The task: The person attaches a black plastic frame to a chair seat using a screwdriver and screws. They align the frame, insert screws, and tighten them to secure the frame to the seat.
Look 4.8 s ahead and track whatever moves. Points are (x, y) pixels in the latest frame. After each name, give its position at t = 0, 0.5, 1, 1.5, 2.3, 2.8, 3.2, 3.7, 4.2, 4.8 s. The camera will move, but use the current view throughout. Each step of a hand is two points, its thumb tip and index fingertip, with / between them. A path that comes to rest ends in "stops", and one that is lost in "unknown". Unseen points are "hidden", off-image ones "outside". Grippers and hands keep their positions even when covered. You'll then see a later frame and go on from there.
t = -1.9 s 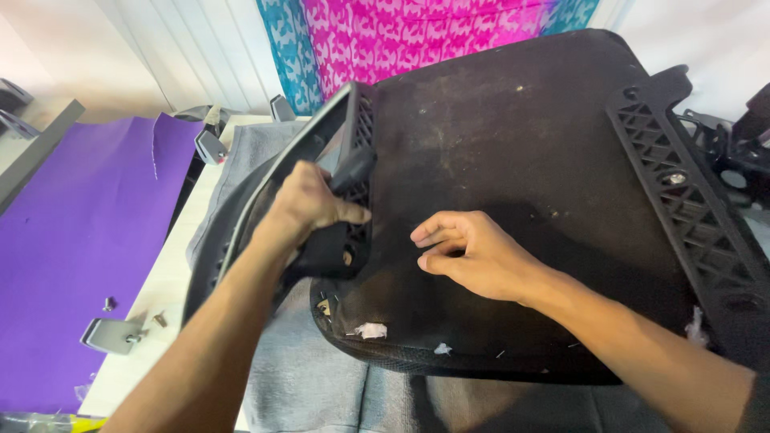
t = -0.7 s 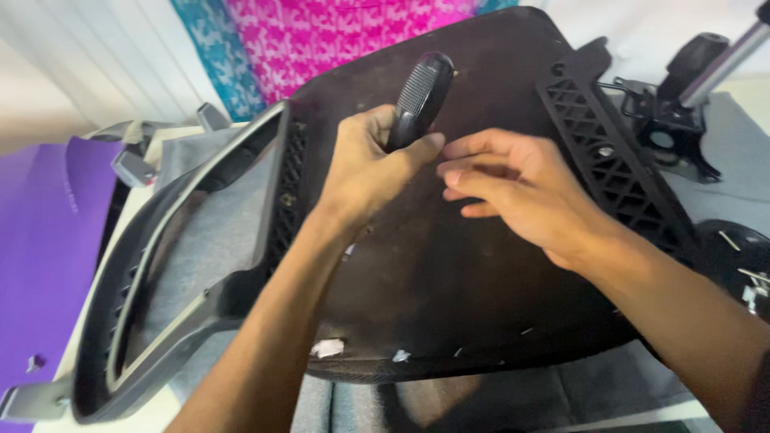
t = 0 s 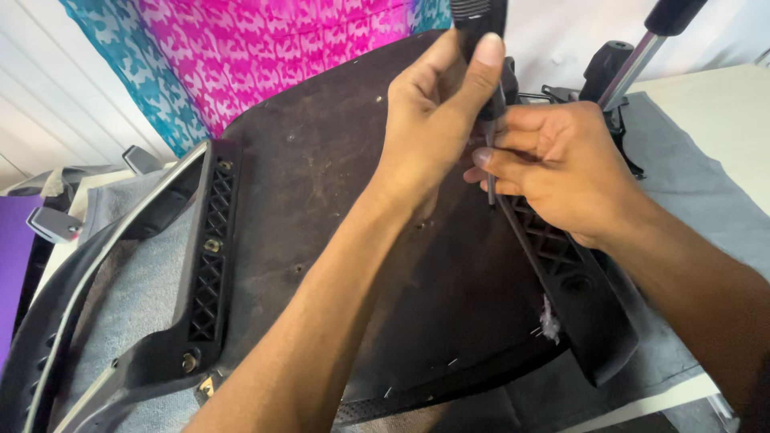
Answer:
black-handled screwdriver: (488, 99) (605, 45) (545, 85) (537, 91) (548, 46) (537, 66) (527, 68) (552, 56) (574, 180) (575, 184)
left hand: (492, 47)/(505, 36) (477, 180)/(465, 149) (511, 183)/(492, 127) (506, 193)/(531, 146) (485, 145)/(493, 120) (514, 154)/(523, 128) (535, 144)/(541, 136) (541, 150)/(534, 127) (515, 160)/(507, 122) (494, 160)/(496, 126)
right hand: (483, 155)/(468, 147) (569, 97)/(559, 73) (522, 132)/(512, 111) (506, 107)/(503, 94) (546, 41)/(551, 15) (529, 72)/(514, 45) (526, 80)/(507, 28) (547, 57)/(544, 15) (556, 172)/(558, 175) (515, 181)/(504, 187)

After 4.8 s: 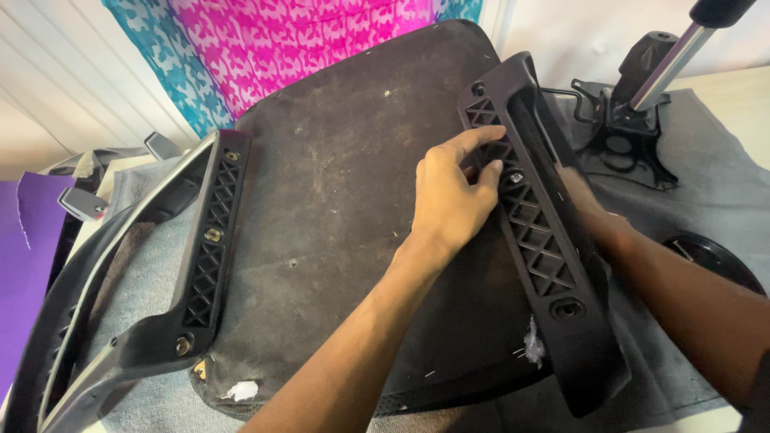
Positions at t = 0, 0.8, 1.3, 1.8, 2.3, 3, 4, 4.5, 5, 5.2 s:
black-handled screwdriver: hidden (609, 126) (578, 67) (550, 66) (542, 72) (536, 95) (582, 79) (618, 186) (549, 137) (353, 221)
left hand: (495, 164)/(499, 128) (482, 153)/(488, 122) (526, 133)/(526, 69) (547, 117)/(558, 114) (533, 125)/(548, 128) (539, 139)/(546, 125) (460, 121)/(467, 100) (417, 166)/(410, 136) (301, 196)/(301, 179) (282, 207)/(284, 191)
right hand: (529, 184)/(517, 189) (590, 131)/(608, 114) (598, 10)/(600, 3) outside (509, 10)/(543, 14) outside/(524, 25) outside (540, 139)/(567, 154) (463, 124)/(483, 116) (331, 262)/(343, 245)

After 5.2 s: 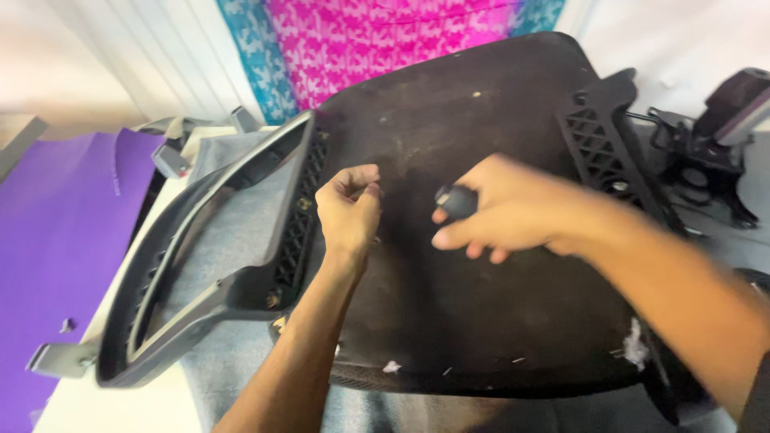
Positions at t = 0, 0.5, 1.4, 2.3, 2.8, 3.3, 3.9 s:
black plastic armrest frame: (211, 247) (207, 245) (181, 239) (193, 227) (197, 240) (206, 245) (218, 248)
black-handled screwdriver: (460, 204) (397, 253) (365, 205) (344, 197) (329, 205) (315, 185) (324, 200)
black chair seat: (469, 216) (469, 216) (456, 211) (467, 196) (452, 195) (442, 186) (446, 190)
left hand: (373, 186)/(376, 172) (318, 223)/(292, 199) (289, 219)/(263, 205) (289, 221)/(273, 210) (292, 227)/(274, 221) (265, 198)/(312, 230) (311, 201)/(324, 206)
right hand: (434, 240)/(442, 228) (349, 281)/(340, 268) (339, 247)/(300, 243) (334, 256)/(318, 256) (333, 257)/(311, 249) (322, 228)/(316, 222) (329, 226)/(323, 228)

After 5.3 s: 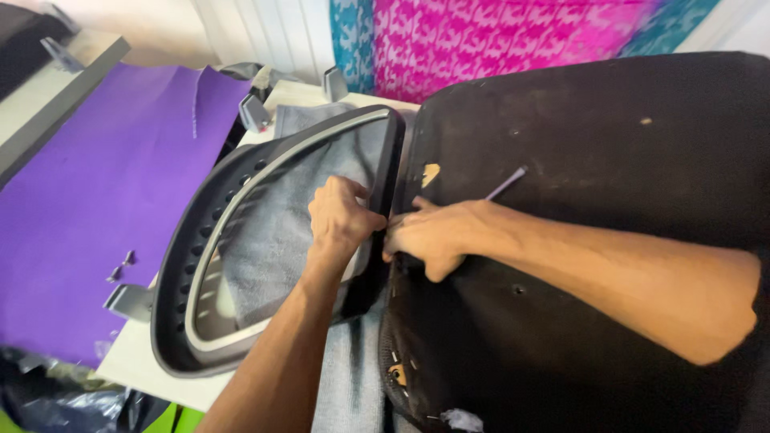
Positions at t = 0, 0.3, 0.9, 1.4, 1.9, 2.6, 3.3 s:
black-handled screwdriver: (469, 214) (437, 196) (447, 210) (445, 219) (455, 247) (451, 243) (436, 203)
black chair seat: (590, 247) (582, 238) (585, 234) (592, 241) (592, 241) (592, 241) (582, 233)
left hand: (381, 221)/(363, 194) (374, 219)/(364, 201) (374, 218)/(362, 203) (378, 221)/(361, 204) (375, 217)/(359, 193) (374, 214)/(360, 196) (372, 208)/(410, 214)
right hand: (436, 273)/(389, 262) (430, 250)/(395, 253) (421, 262)/(426, 259) (422, 257)/(425, 250) (408, 273)/(418, 271) (407, 279)/(418, 267) (383, 233)/(409, 226)

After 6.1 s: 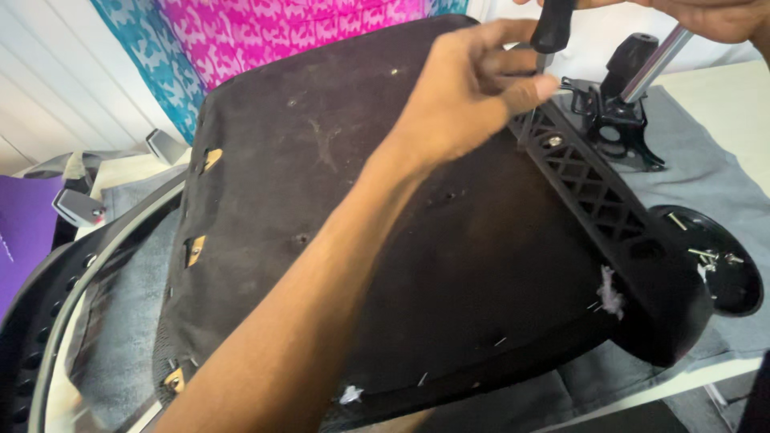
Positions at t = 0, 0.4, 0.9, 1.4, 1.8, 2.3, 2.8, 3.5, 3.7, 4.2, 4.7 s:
black-handled screwdriver: (550, 38) (582, 34) (582, 27) (600, 22) (602, 27) (607, 36) (624, 24) (629, 8) (632, 7) (622, 14) (624, 14)
left hand: (548, 84)/(539, 32) (587, 74)/(593, 85) (580, 75)/(592, 68) (587, 78)/(592, 87) (589, 83)/(586, 101) (589, 88)/(562, 118) (605, 83)/(598, 96) (607, 66)/(604, 77) (611, 66)/(611, 73) (603, 75)/(600, 84) (603, 74)/(601, 87)
right hand: outside/(522, 13) outside/(561, 12) outside/(598, 11) outside (595, 4)/outside (586, 17)/outside (606, 0)/outside outside outside outside outside

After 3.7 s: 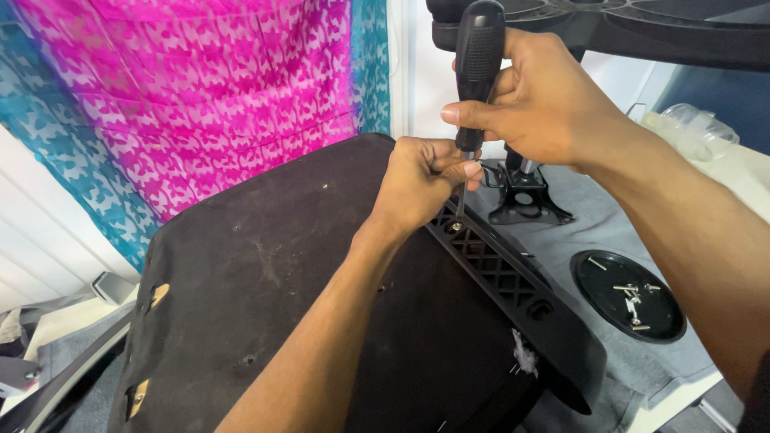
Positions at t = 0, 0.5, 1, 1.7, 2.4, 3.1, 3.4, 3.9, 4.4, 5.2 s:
black-handled screwdriver: (472, 126) (468, 131) (467, 132) (464, 128) (449, 133) (487, 118) (490, 137) (489, 131) (475, 127) (441, 140)
left hand: (477, 164)/(481, 168) (475, 170)/(477, 176) (475, 170)/(477, 179) (465, 176)/(470, 186) (469, 184)/(473, 175) (466, 196)/(466, 187) (457, 211)/(456, 207) (454, 225)/(440, 215) (458, 213)/(451, 205) (451, 225)/(446, 214)
right hand: (449, 117)/(448, 65) (449, 123)/(460, 87) (442, 122)/(447, 83) (435, 145)/(448, 139) (435, 151)/(441, 130) (468, 117)/(472, 104) (465, 126)/(467, 126) (464, 118)/(468, 112) (444, 115)/(454, 97) (422, 157)/(429, 135)

